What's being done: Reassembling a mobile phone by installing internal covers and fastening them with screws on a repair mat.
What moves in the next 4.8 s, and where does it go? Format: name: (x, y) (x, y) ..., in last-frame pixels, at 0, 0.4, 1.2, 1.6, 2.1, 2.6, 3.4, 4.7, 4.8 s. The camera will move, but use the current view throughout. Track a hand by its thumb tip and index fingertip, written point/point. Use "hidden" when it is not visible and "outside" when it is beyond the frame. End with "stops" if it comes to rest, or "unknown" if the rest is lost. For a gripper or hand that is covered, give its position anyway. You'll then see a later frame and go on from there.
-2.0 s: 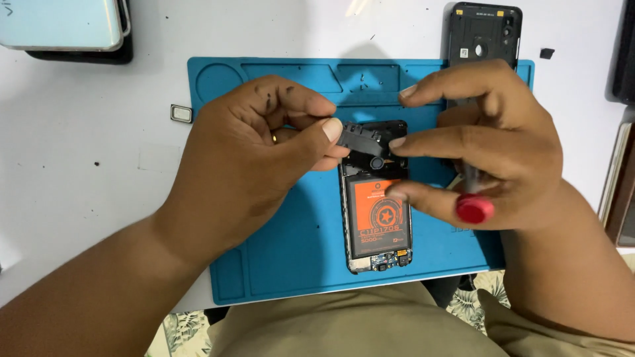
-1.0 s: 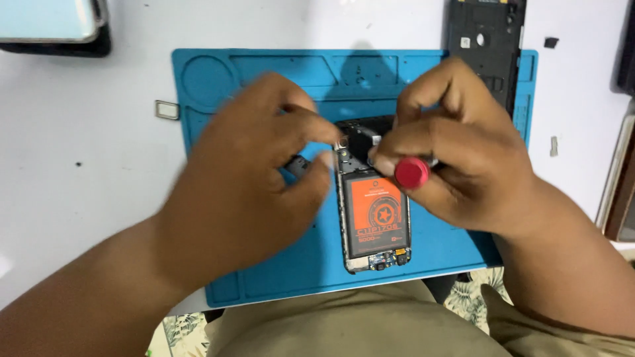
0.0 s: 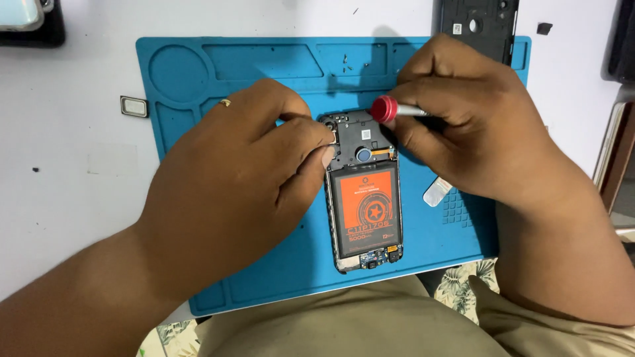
silver screwdriver with red cap: (409, 110) (406, 122) (492, 55) (477, 68) (476, 63) (455, 103) (437, 111) (456, 100) (447, 102)
left hand: (317, 146)/(318, 144) (316, 146)/(318, 141) (326, 160)/(335, 128) (323, 162)/(332, 128) (324, 162)/(335, 129) (326, 159)/(338, 130) (325, 162)/(331, 125) (327, 162)/(333, 126) (323, 160)/(330, 116)
right hand: (385, 112)/(379, 104) (401, 115)/(375, 107) (427, 88)/outside (410, 100)/(547, 1) (408, 89)/outside (394, 128)/(523, 52) (416, 124)/(468, 77) (421, 119)/(473, 61) (410, 120)/(470, 62)

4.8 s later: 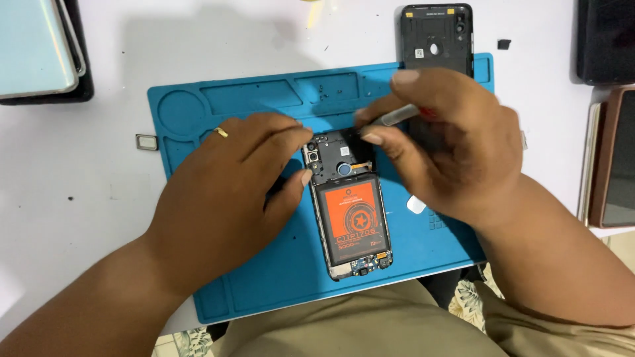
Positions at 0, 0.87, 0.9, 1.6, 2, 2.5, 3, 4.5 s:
silver screwdriver with red cap: (395, 117) (391, 113) (398, 109) (519, 44) (508, 48) (486, 55) (382, 82) (381, 99)
right hand: (370, 134)/(404, 84) (363, 139)/(390, 72) (375, 131)/(414, 55) (508, 56)/(501, 68) (501, 70)/(506, 85) (451, 72)/outside (346, 102)/(422, 6) (345, 117)/(424, 29)

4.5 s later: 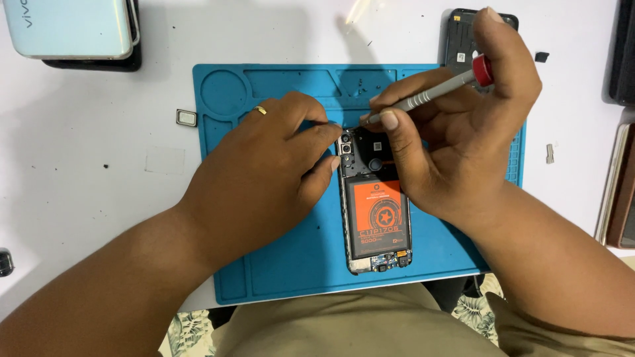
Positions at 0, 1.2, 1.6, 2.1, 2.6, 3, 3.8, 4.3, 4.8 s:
silver screwdriver with red cap: (429, 95) (382, 128) (383, 122) (383, 125) (386, 117) (384, 124) (384, 129) (383, 129) (383, 123)
right hand: (387, 110)/(485, 28) (375, 139)/(397, 95) (368, 133)/(394, 91) (359, 138)/(395, 95) (369, 128)/(393, 84) (357, 134)/(385, 102) (360, 137)/(394, 104) (356, 140)/(381, 106) (370, 131)/(386, 92)

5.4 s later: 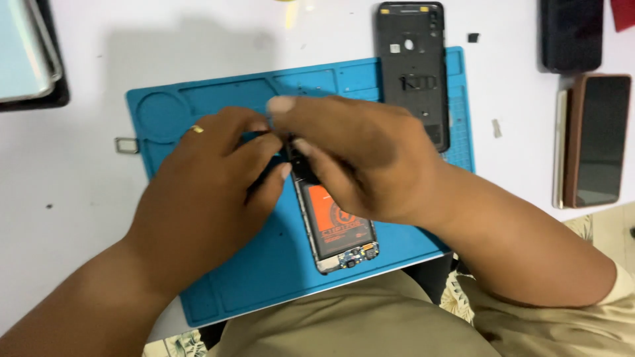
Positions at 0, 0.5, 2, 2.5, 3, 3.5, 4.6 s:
silver screwdriver with red cap: hidden hidden (473, 45) (402, 90) (391, 105) (385, 124) (414, 80)
left hand: (281, 168)/(276, 150) (284, 169)/(288, 139) (284, 170)/(282, 136) (308, 179)/(302, 147) (307, 172)/(307, 163) (304, 171)/(305, 166) (287, 165)/(282, 132)
right hand: (315, 137)/(287, 112) (287, 136)/(293, 95) (449, 60)/(448, 67) (375, 102)/(450, 14) (363, 124)/(439, 20) (358, 144)/(436, 59) (384, 95)/(435, 23)

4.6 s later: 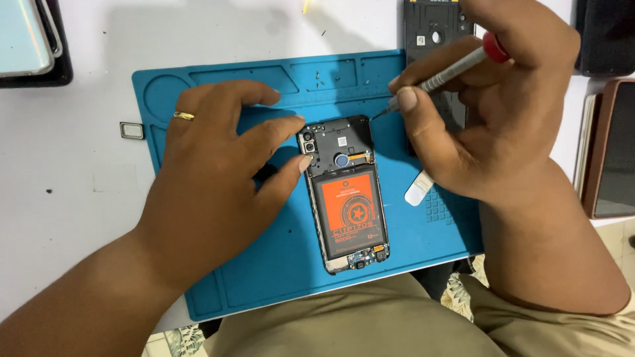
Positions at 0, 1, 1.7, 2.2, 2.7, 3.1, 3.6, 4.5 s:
silver screwdriver with red cap: (446, 75) (442, 76) (434, 82) (418, 97) (420, 98) (421, 98) (421, 97) (421, 91)
right hand: (410, 90)/(480, 13) (404, 89)/(470, 15) (399, 91)/(460, 17) (396, 103)/(420, 62) (400, 109)/(422, 65) (390, 112)/(420, 64) (392, 118)/(413, 67) (392, 109)/(422, 48)

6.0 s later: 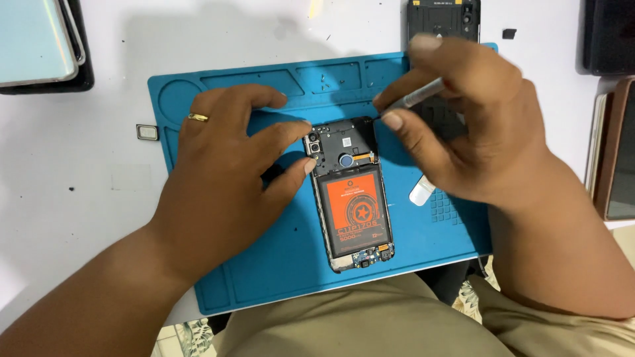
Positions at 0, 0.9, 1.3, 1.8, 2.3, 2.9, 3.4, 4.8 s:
silver screwdriver with red cap: (419, 95) (548, 27) (538, 17) (471, 63) (459, 61) (450, 56) (444, 64) (494, 37)
left hand: (305, 164)/(303, 131) (303, 162)/(299, 127) (299, 162)/(296, 120) (293, 157)/(290, 114) (295, 160)/(290, 116) stops
right hand: (385, 118)/(424, 46) (592, 7)/(562, 24) (555, 75)/(543, 79) (468, 87)/(468, 73) (451, 67)/(449, 61) (456, 68)/(463, 52) (458, 76)/(473, 67) outside/(526, 9)

